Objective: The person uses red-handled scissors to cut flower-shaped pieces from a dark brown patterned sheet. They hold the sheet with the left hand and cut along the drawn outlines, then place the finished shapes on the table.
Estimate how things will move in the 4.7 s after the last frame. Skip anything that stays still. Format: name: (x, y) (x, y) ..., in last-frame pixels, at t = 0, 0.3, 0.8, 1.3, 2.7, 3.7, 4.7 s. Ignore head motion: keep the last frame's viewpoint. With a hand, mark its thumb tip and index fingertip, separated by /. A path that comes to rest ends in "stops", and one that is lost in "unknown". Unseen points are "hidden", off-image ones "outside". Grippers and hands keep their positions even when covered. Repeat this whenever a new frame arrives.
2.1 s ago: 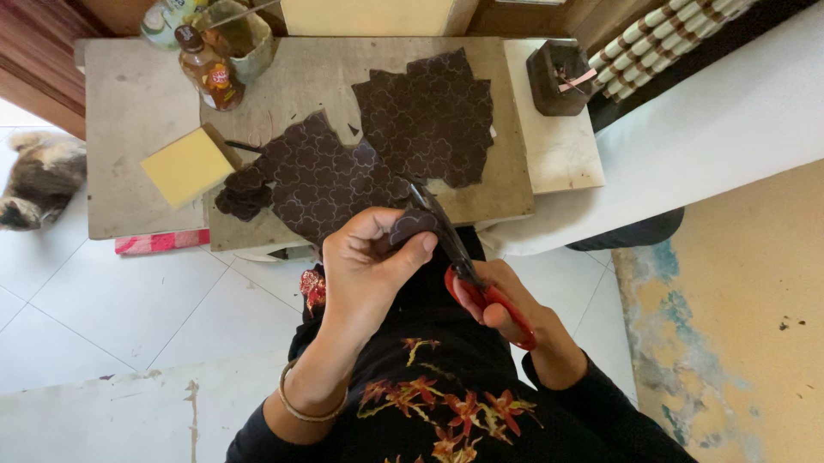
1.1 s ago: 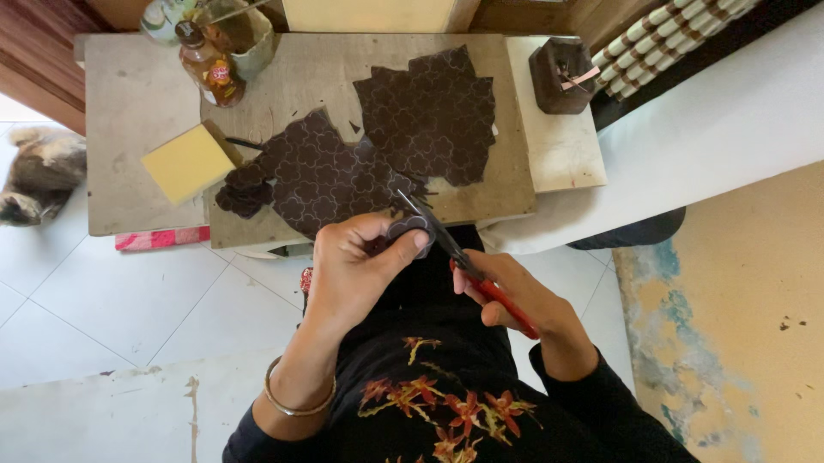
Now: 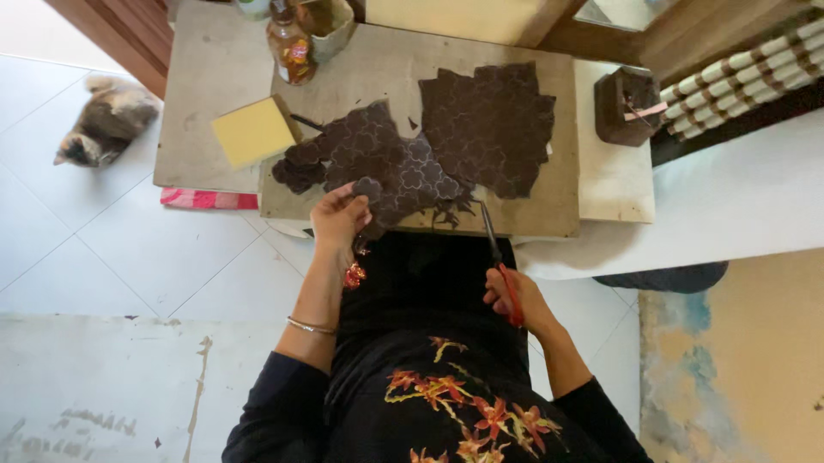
red-handled scissors: (500, 268) (496, 285) (493, 281) (499, 247) (613, 218) (484, 318) (477, 313)
dark brown sheet with flower outlines: (384, 167) (384, 167) (383, 170) (418, 193) (505, 192) (411, 152) (426, 176)
small brown flower cutout: (367, 189) (308, 166) (305, 157) hidden hidden hidden hidden
left hand: (367, 188)/(362, 176) (310, 154)/(301, 149) (371, 198)/(340, 218) (430, 215)/(430, 198) (419, 237)/(437, 222) (412, 226)/(413, 201) (445, 253)/(450, 234)
right hand: (489, 269)/(487, 283) (481, 279)/(480, 297) (482, 284)/(481, 302) (507, 250)/(476, 260) (572, 231)/(588, 206) (485, 361)/(464, 331) (489, 353)/(464, 331)

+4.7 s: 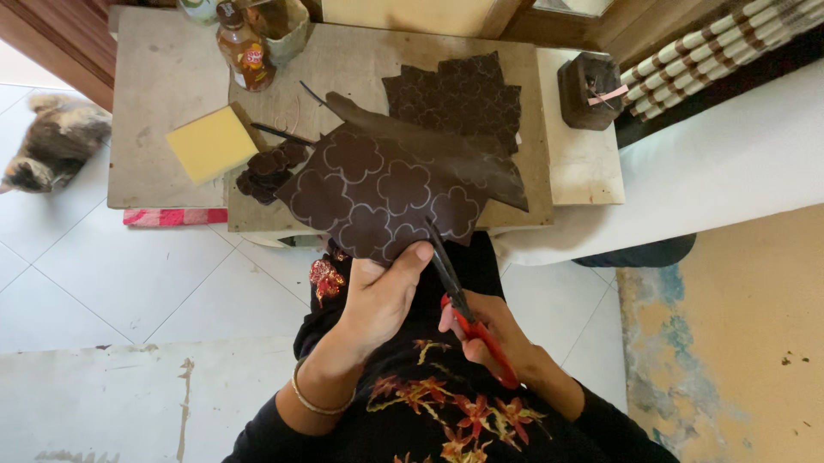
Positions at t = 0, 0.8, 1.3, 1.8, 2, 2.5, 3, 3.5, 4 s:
red-handled scissors: (462, 309) (466, 306) (470, 307) (482, 311) (481, 310) (479, 307) (476, 311) (475, 304) (478, 302)
dark brown sheet with flower outlines: (397, 177) (398, 181) (412, 189) (431, 206) (438, 209) (439, 210) (446, 212) (432, 195) (398, 175)
left hand: (425, 252)/(428, 232) (431, 254)/(425, 222) (439, 263)/(432, 251) (431, 278)/(426, 260) (427, 275)/(429, 253) (428, 269)/(436, 246) (430, 273)/(435, 258) (441, 239)/(417, 190) (401, 208)/(411, 211)
right hand: (477, 349)/(451, 328) (482, 352)/(470, 333) (486, 346)/(467, 334) (500, 348)/(493, 333) (498, 349)/(495, 334) (499, 350)/(491, 334) (497, 352)/(490, 341) (466, 325)/(481, 329) (503, 332)/(466, 323)

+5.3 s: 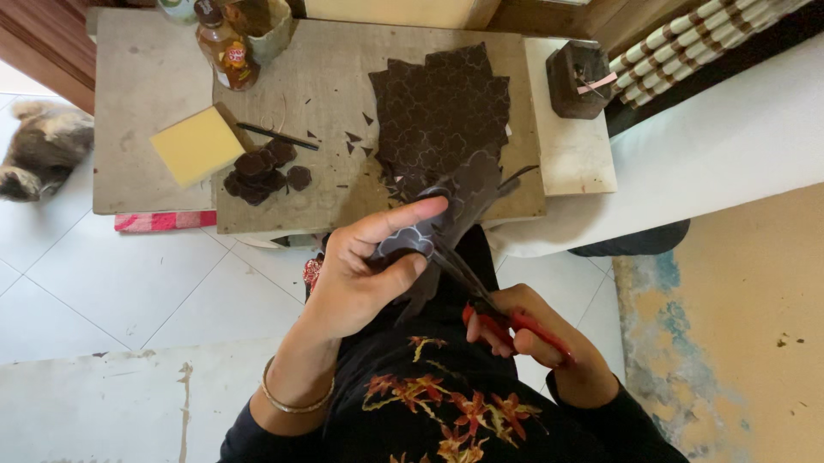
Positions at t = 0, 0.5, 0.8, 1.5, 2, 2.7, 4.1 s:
red-handled scissors: (487, 306) (482, 304) (476, 304) (471, 298) (470, 297) (469, 291) (482, 278)
dark brown sheet with flower outlines: (448, 219) (447, 232) (444, 223) (433, 213) (434, 212) (432, 212) (422, 199)
left hand: (418, 266)/(438, 208) (428, 268)/(418, 169) (433, 248)/(422, 196) (415, 237)/(406, 198) (408, 237)/(403, 202) (409, 236)/(403, 204) (389, 215)/(389, 204)
right hand: (532, 335)/(478, 338) (523, 338)/(471, 335) (511, 341)/(463, 329) (498, 338)/(451, 319) (501, 330)/(451, 319) (486, 328)/(459, 310) (514, 314)/(471, 294)

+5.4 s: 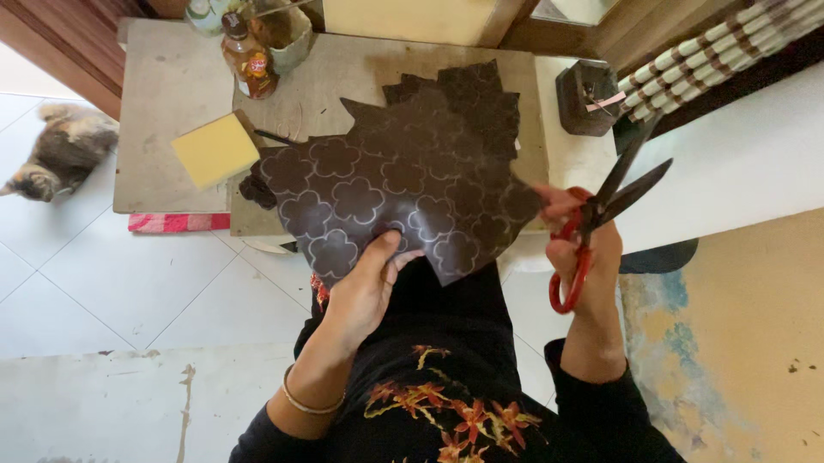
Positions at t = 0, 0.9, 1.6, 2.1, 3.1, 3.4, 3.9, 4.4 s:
red-handled scissors: (588, 219) (461, 302) (469, 298) (472, 298) (493, 305) (498, 310) (461, 303) (504, 304)
dark brown sheet with flower outlines: (399, 186) (375, 197) (385, 206) (389, 204) (409, 204) (416, 204) (359, 173) (401, 187)
left hand: (389, 241)/(395, 230) (419, 244)/(430, 247) (439, 255)/(453, 288) (439, 260)/(452, 281) (436, 275)/(437, 262) (421, 279)/(427, 252) (378, 210)/(382, 214) (398, 219)/(410, 213)
right hand: (554, 243)/(557, 210) (453, 328)/(446, 310) (451, 317)/(452, 307) (485, 328)/(469, 316) (508, 333)/(489, 313) (515, 339)/(503, 326) (459, 339)/(453, 323) (530, 323)/(488, 313)

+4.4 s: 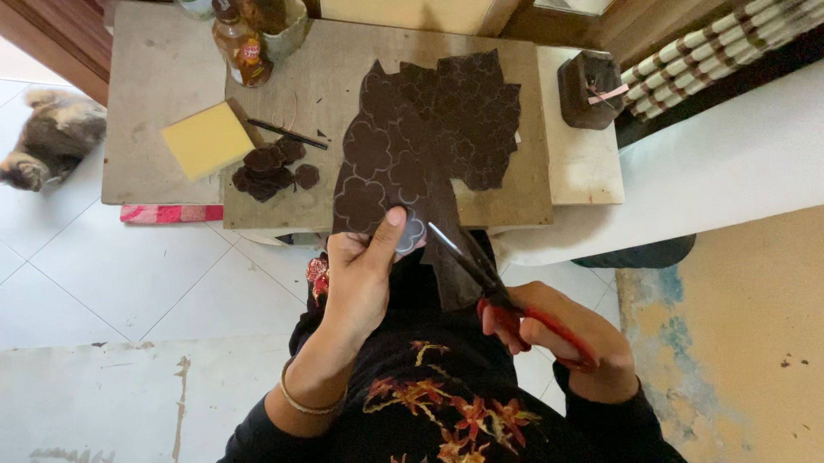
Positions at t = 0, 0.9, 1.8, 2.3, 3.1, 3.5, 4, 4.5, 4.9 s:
red-handled scissors: (502, 300) (480, 298) (473, 297) (479, 298) (490, 301) (482, 299) (476, 293) (483, 292) (487, 288)
left hand: (396, 213)/(408, 206) (398, 219)/(408, 231) (394, 234)/(401, 229) (415, 244)/(416, 246) (419, 248)/(424, 246) (420, 249)/(420, 264) (417, 235)/(408, 254) (414, 239)/(415, 233) (422, 242)/(414, 238)
right hand: (528, 320)/(486, 309) (496, 313)/(473, 332) (486, 334)/(486, 327) (495, 335)/(483, 323) (505, 337)/(488, 319) (502, 337)/(484, 327) (486, 323)/(482, 322) (495, 325)/(481, 311) (492, 323)/(495, 311)

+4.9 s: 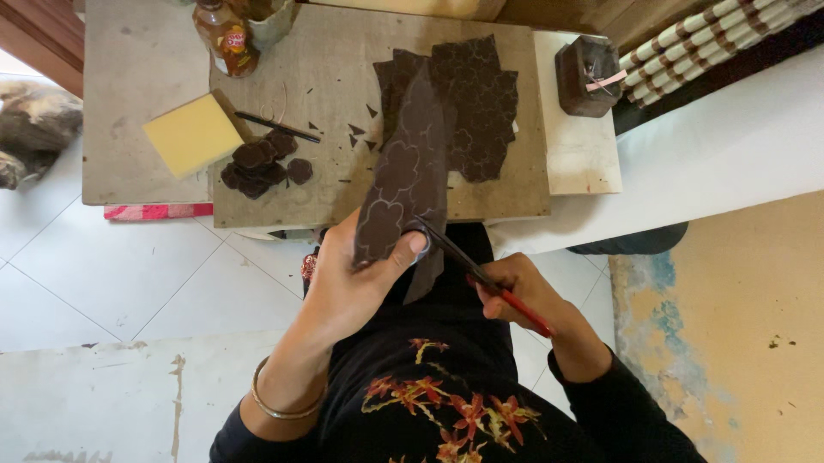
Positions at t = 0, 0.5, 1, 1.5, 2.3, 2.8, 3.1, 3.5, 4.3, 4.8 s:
red-handled scissors: (487, 280) (501, 279) (498, 279) (498, 278) (492, 276) (500, 248) (505, 214) (511, 202) (508, 202) (443, 218)
dark brown sheet with flower outlines: (408, 183) (420, 191) (421, 190) (422, 193) (427, 192) (351, 166) (393, 206) (408, 220) (403, 211) (405, 180)
left hand: (422, 239)/(413, 234) (426, 243)/(423, 227) (423, 245)/(421, 222) (422, 246)/(424, 215) (416, 253)/(416, 246) (384, 191)/(388, 185) (429, 215)/(429, 202) (421, 221)/(435, 208) (435, 209)/(448, 194) (437, 243)/(434, 224)
right hand: (493, 316)/(494, 303) (520, 317)/(505, 308) (515, 318)/(514, 306) (524, 310)/(510, 309) (501, 306)/(513, 307) (494, 280)/(492, 275) (460, 239)/(476, 230) (460, 222)/(482, 216) (464, 217)/(481, 211) (422, 228)/(436, 221)

